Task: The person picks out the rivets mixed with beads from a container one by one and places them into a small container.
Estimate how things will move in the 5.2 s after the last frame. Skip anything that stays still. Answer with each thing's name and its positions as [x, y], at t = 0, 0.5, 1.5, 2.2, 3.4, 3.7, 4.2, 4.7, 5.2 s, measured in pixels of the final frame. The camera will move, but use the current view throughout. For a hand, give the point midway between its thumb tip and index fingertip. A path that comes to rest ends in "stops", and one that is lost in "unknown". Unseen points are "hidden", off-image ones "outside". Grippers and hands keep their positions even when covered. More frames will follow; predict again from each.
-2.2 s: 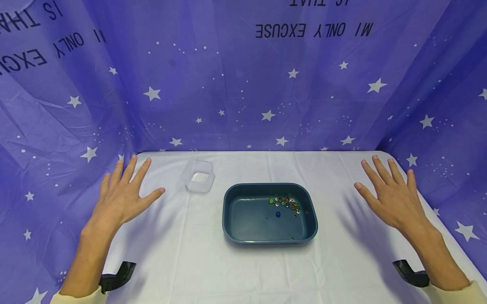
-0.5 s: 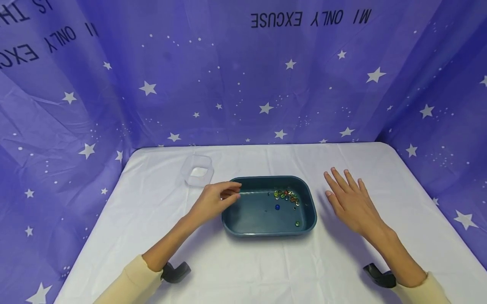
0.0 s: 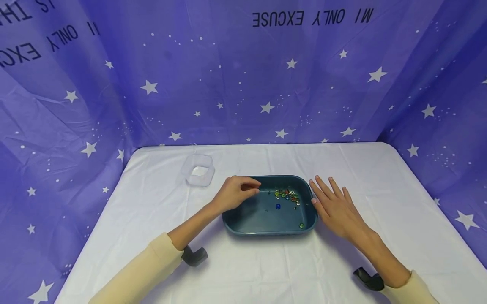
small metal rivet: [269, 193] hidden hidden hidden [271, 193] [272, 189] [263, 175] [231, 161] [203, 158]
left hand: [259, 190] [270, 193] [271, 193] [271, 194] [272, 193] [272, 190] [260, 175] [230, 161] [201, 157]

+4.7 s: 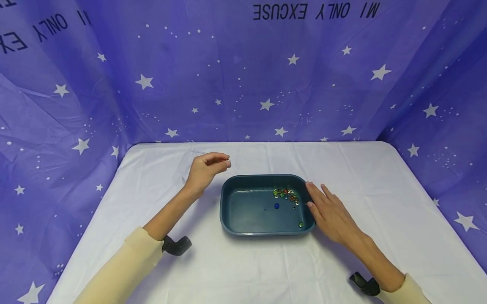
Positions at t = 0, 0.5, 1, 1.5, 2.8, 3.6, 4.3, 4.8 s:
small metal rivet: [230, 160] [201, 156] [195, 158] [196, 159] hidden hidden hidden hidden
left hand: [228, 160] [199, 156] [192, 158] [193, 158] [212, 155] [255, 170] [273, 189] [278, 196]

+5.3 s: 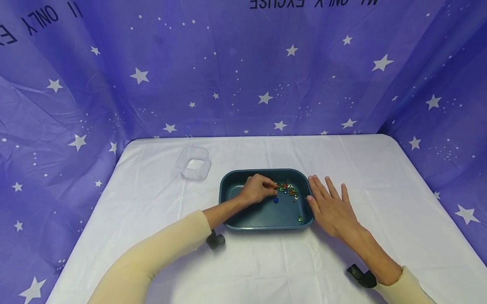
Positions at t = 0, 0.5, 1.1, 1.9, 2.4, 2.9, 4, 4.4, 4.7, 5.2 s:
small metal rivet: hidden hidden hidden [278, 188] [278, 181] [255, 164] [190, 154] [192, 154] [196, 166] [196, 166]
left hand: [276, 190] [276, 191] [276, 192] [278, 190] [278, 183] [254, 165] [188, 153] [189, 153] [190, 153] [221, 158]

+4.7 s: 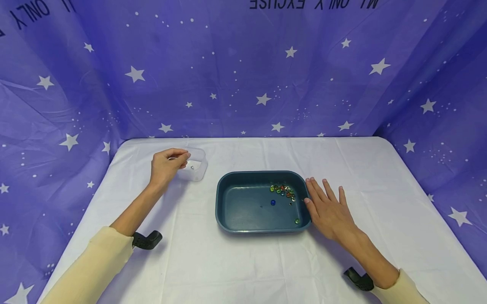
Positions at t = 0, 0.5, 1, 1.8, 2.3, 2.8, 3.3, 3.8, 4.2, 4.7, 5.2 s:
left hand: [187, 154] [219, 159] [258, 175] [287, 194] [288, 196] [291, 199] [292, 202] [293, 203] [292, 204] [292, 204] [288, 196]

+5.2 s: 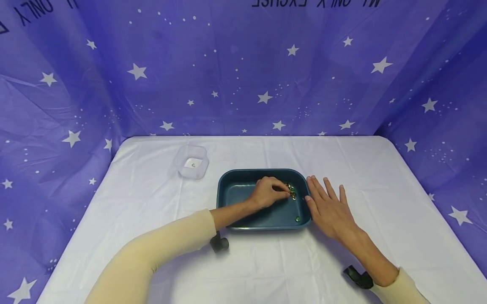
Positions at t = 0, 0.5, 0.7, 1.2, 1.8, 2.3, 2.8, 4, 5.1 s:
small metal rivet: [290, 193] [267, 171] [244, 160] [192, 155] [193, 164] stops
left hand: [289, 194] [266, 172] [242, 161] [191, 155] [187, 153] [213, 154] [254, 169] [276, 184] [277, 186]

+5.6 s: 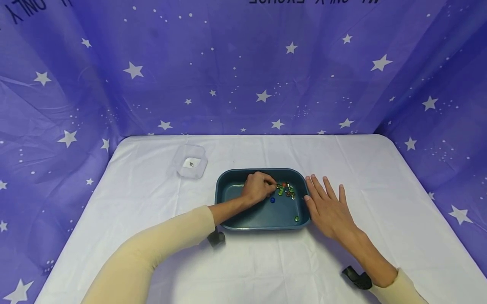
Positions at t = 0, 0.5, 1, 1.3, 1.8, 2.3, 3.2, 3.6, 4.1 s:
small metal rivet: [275, 186] [277, 184] [255, 163] [223, 152] [192, 152] [192, 152] [192, 162] stops
left hand: [276, 186] [278, 185] [254, 164] [221, 151] [189, 152] [189, 151] [257, 174] [277, 184] [283, 184]

